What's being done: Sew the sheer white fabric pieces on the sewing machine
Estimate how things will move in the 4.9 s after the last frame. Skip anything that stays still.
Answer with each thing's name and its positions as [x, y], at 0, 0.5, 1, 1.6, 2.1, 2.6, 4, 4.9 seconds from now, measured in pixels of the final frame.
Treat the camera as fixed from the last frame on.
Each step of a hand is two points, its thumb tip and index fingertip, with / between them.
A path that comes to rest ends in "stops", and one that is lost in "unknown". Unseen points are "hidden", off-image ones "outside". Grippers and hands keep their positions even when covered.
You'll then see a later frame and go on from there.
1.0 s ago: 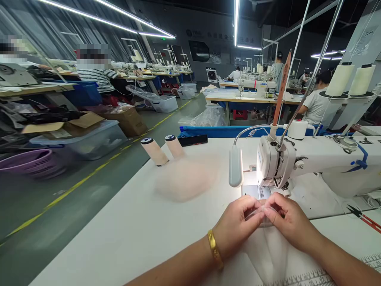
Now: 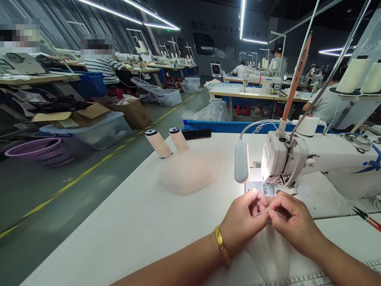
sheer white fabric piece: [268, 240] [269, 242] [268, 242] [268, 241] [269, 235] [266, 232] [268, 237] [268, 238]
right hand: [272, 212]/[273, 220] [273, 213]/[276, 221] [268, 212]/[267, 214] [267, 211]/[269, 214] [270, 212]/[271, 219] [269, 211]/[268, 209] [272, 205]/[273, 217] [270, 209]/[271, 216]

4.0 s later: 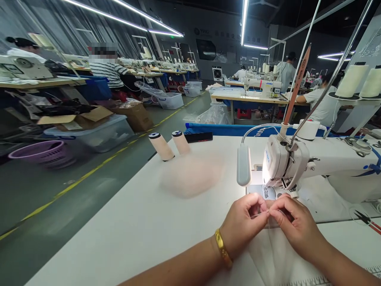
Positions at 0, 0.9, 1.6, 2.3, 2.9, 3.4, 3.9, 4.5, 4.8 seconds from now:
sheer white fabric piece: [270, 241] [270, 242] [274, 242] [270, 238] [269, 229] [271, 223] [269, 223] [272, 198] [274, 199]
left hand: [272, 212]/[263, 216] [269, 216]/[264, 219] [276, 216]/[267, 222] [263, 209]/[264, 216] [263, 211]/[267, 214] [263, 213]/[267, 209] [259, 231]/[262, 225] [262, 206]/[260, 210] [267, 206]/[264, 210]
right hand: [274, 208]/[275, 220] [272, 212]/[272, 219] [276, 209]/[278, 221] [272, 203]/[273, 209] [279, 206]/[268, 206] [279, 200]/[268, 198] [274, 242]/[274, 229] [283, 198]/[279, 209] [283, 199]/[279, 209]

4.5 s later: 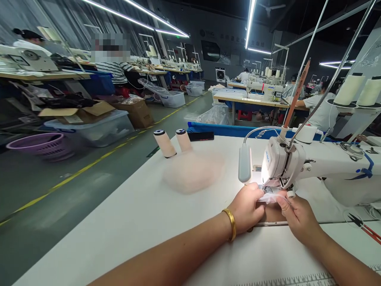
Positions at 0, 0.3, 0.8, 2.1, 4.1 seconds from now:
left hand: [260, 205]/[257, 209] [264, 206]/[261, 209] [265, 208]/[258, 216] [258, 198]/[264, 204] [258, 196]/[256, 206]
right hand: [280, 197]/[275, 208] [280, 199]/[276, 208] [278, 204]/[276, 214] [274, 203]/[267, 205] [271, 208]/[266, 206]

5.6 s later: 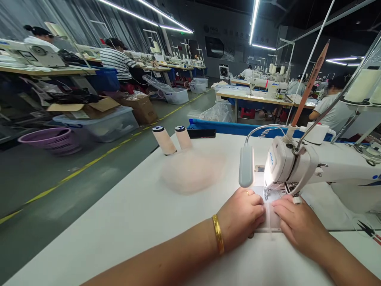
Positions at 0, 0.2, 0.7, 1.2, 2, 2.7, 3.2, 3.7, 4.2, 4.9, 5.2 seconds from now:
sheer white fabric piece: [270, 213] [271, 212] [269, 212] [268, 210] [266, 197] [254, 229] [264, 238] [269, 233] [266, 238] [265, 241] [265, 241]
left hand: [263, 215]/[264, 216] [259, 208]/[265, 212] [265, 224]/[265, 233] [264, 225]/[265, 235] [263, 202]/[263, 208] [247, 228]/[244, 232] [251, 209]/[251, 218] [256, 212]/[255, 224] [260, 213]/[271, 206] [259, 213]/[269, 212] [260, 211]/[268, 211]
right hand: [285, 216]/[273, 217] [287, 212]/[272, 209] [278, 229]/[274, 233] [276, 225]/[272, 231] [277, 206]/[269, 200] [261, 250]/[247, 241] outside/[269, 282] [284, 249]/[280, 230] [274, 218]/[272, 227] stops

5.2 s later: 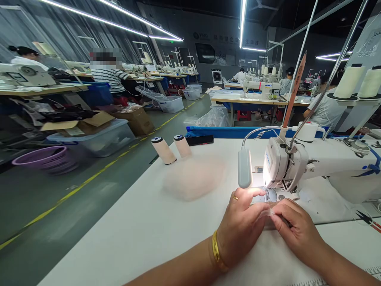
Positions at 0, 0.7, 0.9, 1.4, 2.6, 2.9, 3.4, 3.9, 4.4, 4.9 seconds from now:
sheer white fabric piece: [268, 237] [275, 254] [300, 284] [277, 234] [275, 225] [270, 217] [274, 201] [272, 212] [271, 208] [270, 206]
left hand: [261, 209]/[269, 209] [272, 230]/[277, 238] [294, 270]/[288, 275] [267, 214]/[265, 227] [270, 219]/[269, 211] [258, 215]/[271, 211] [266, 206]/[267, 214] [266, 213]/[271, 221] [264, 211]/[269, 215] [262, 203]/[265, 209]
right hand: [275, 214]/[273, 224] [287, 237]/[284, 244] [294, 257]/[298, 269] [275, 206]/[278, 210] [281, 204]/[271, 201] [274, 233]/[274, 226] [281, 206]/[277, 215] [277, 225]/[286, 230] [277, 219]/[273, 218] [276, 212]/[273, 213]

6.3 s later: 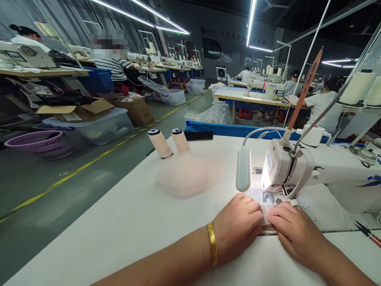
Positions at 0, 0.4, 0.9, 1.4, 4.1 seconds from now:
sheer white fabric piece: [265, 209] [265, 207] [266, 208] [262, 196] [242, 218]
left hand: [257, 226]/[257, 229] [259, 223]/[264, 225] [256, 223]/[262, 228] unknown
right hand: [282, 227]/[270, 230] [282, 224]/[271, 231] [281, 219]/[270, 225] [279, 210]/[265, 203] [244, 224]/[247, 220]

